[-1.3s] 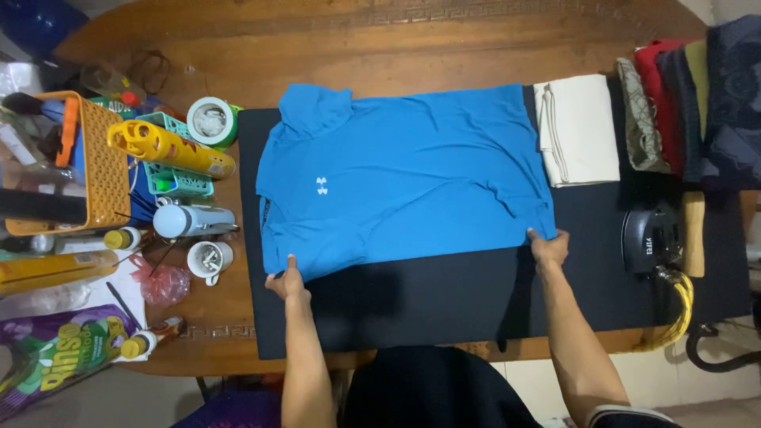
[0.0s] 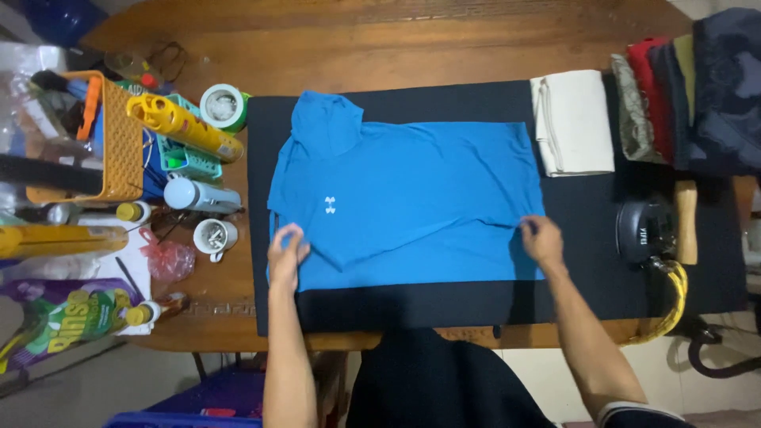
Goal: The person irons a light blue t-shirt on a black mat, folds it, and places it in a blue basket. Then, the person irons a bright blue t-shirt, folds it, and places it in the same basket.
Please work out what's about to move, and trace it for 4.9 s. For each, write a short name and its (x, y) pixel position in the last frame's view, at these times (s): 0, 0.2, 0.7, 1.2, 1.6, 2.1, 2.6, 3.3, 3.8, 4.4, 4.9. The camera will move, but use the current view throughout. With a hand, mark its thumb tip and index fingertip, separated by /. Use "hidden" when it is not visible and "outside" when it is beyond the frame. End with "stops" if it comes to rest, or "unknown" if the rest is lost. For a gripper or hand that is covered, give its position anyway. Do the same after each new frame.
bright blue t-shirt: (404, 200) (407, 200) (410, 198) (408, 198) (411, 204) (410, 199) (404, 197) (408, 228) stops
left hand: (301, 231)/(294, 224) (297, 203)/(280, 194) (304, 260)/(278, 247) (321, 220)/(324, 202) (328, 210)/(327, 194) (309, 261)/(313, 255) (321, 145)/(295, 129) (278, 235)/(281, 230) (329, 231)/(327, 218) (322, 241)/(325, 232) (297, 217)/(277, 201)
right hand: (521, 222)/(521, 219) (535, 206)/(536, 202) (529, 241)/(548, 235) (509, 227)/(516, 208) (509, 217)/(515, 211) (511, 214)/(519, 212) (511, 144)/(528, 119) (533, 225)/(536, 222) (521, 226)/(521, 216) (484, 236)/(489, 221) (465, 230)/(465, 220)

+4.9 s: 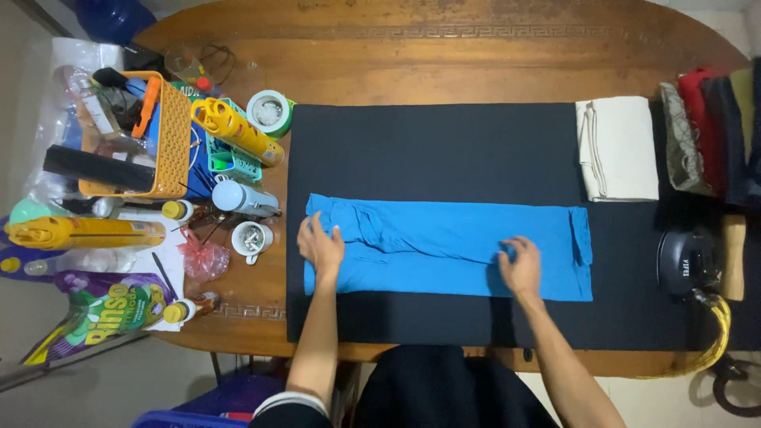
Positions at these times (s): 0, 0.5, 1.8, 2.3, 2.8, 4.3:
bright blue t-shirt: (447, 248) (455, 251) (481, 249) (504, 247) (509, 255) (449, 334)
left hand: (335, 228)/(316, 211) (351, 236)/(328, 228) (408, 235)/(386, 226) (539, 279)/(537, 258) (509, 249)/(482, 242) (412, 342)/(380, 319)
right hand: (502, 253)/(502, 243) (391, 244)/(394, 235) (440, 243)/(453, 225) (526, 236)/(527, 233) (529, 247)/(548, 243) (485, 311)/(479, 285)

